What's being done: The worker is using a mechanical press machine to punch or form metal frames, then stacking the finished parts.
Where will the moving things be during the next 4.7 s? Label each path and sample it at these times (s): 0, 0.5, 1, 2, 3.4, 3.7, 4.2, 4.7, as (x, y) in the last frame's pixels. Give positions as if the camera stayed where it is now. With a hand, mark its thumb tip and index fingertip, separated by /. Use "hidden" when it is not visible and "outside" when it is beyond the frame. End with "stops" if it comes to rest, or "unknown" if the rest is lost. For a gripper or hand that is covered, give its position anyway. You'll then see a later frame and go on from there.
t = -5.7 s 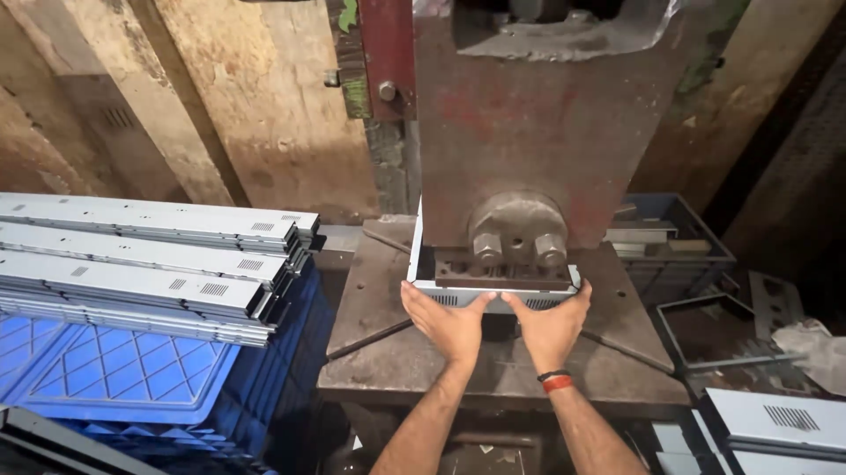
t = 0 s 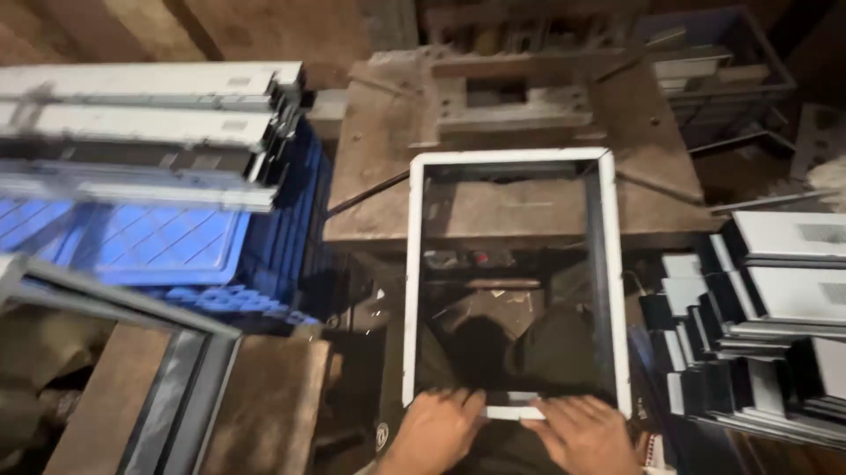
gray vented rectangular metal frame: (514, 284) (541, 278) (594, 268) (519, 89) (507, 77) (507, 77) (503, 75) (502, 100)

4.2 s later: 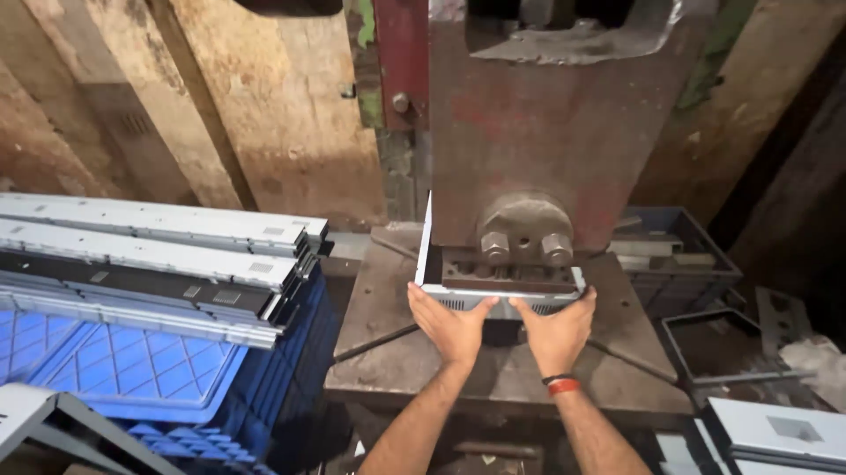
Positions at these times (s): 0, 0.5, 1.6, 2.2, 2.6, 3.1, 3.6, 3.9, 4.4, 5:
gray vented rectangular metal frame: (500, 264) (499, 279) (521, 279) (467, 378) (464, 444) (491, 468) (546, 223) (532, 302) (502, 296) (507, 278)
left hand: (497, 298)/(409, 285) (411, 280)/(385, 271) (375, 244)/(391, 223) outside/(558, 434) outside outside/(405, 334) (396, 235)/(419, 103) (400, 326)/(401, 239) (477, 342)/(399, 312) (492, 307)/(414, 289)
right hand: (513, 299)/(590, 286) (609, 290)/(607, 279) (615, 330)/(651, 257) (578, 366)/(612, 269) (619, 461)/(592, 338) outside/(607, 371) (668, 253)/(665, 135) (574, 347)/(671, 247) (547, 334)/(602, 309) (511, 308)/(597, 290)

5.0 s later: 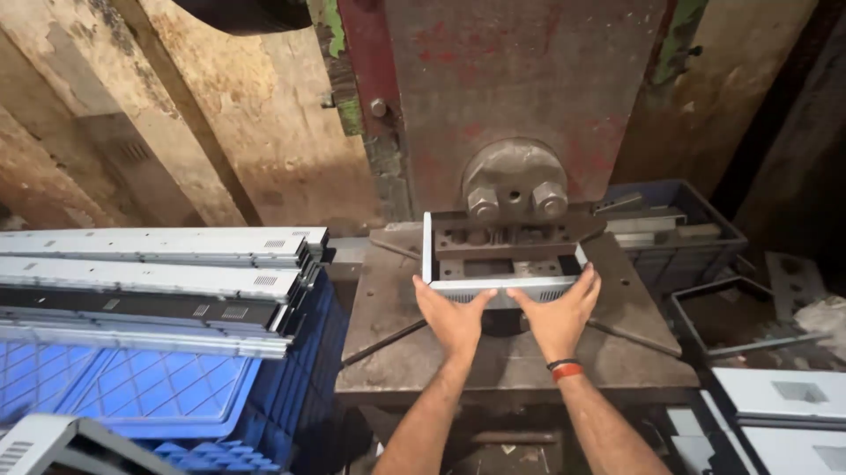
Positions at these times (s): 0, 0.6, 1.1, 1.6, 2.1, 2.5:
gray vented rectangular metal frame: (504, 260) (498, 253) (499, 251) (497, 265) (495, 264) (480, 241)
left hand: (492, 290)/(415, 278) (490, 286)/(412, 281) (492, 284)/(413, 277) (405, 279)/(394, 270) (414, 264)/(412, 250) (348, 230)/(361, 209)
right hand: (510, 289)/(594, 265) (502, 284)/(597, 269) (502, 284)/(596, 274) (605, 267)/(605, 260) (591, 265)/(580, 263) (583, 277)/(602, 211)

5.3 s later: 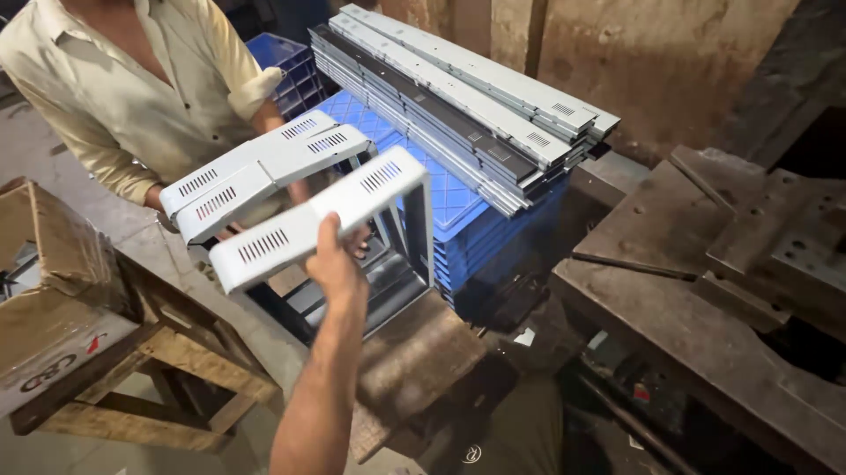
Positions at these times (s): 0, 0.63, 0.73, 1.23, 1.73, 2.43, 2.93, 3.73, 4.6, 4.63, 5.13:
gray vented rectangular metal frame: (337, 257) (591, 405) (615, 417) outside outside outside outside outside outside outside outside

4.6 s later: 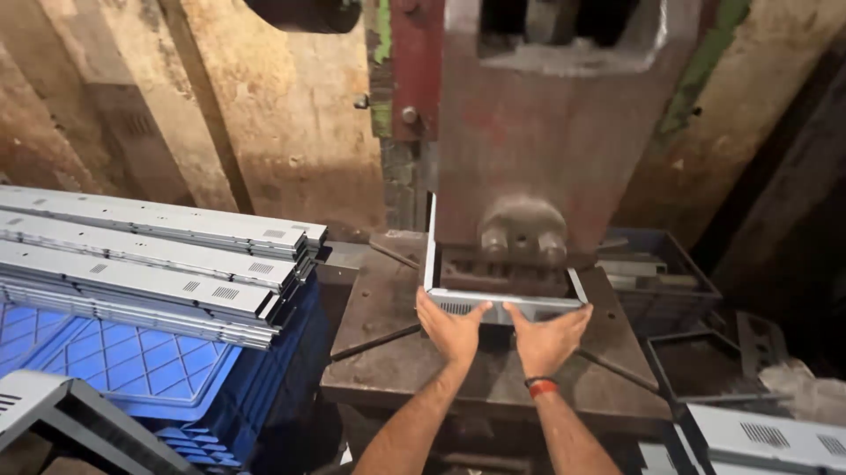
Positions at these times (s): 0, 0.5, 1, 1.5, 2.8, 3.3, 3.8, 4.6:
gray vented rectangular metal frame: (505, 270) (503, 293) (500, 298) (512, 306) (443, 416) (445, 455) (578, 236) (505, 304)
left hand: (492, 301)/(420, 286) (460, 308)/(418, 293) (400, 277)/(419, 274) (418, 277)/(426, 279) outside/(560, 451) outside/(354, 394) (441, 240)/(467, 132) (479, 338)/(409, 298)
right hand: (508, 304)/(592, 305) (546, 313)/(599, 307) (601, 310)/(598, 294) (596, 364)/(608, 310) (638, 372)/(608, 298) outside/(591, 365) (752, 269)/(756, 166) (532, 340)/(594, 321)

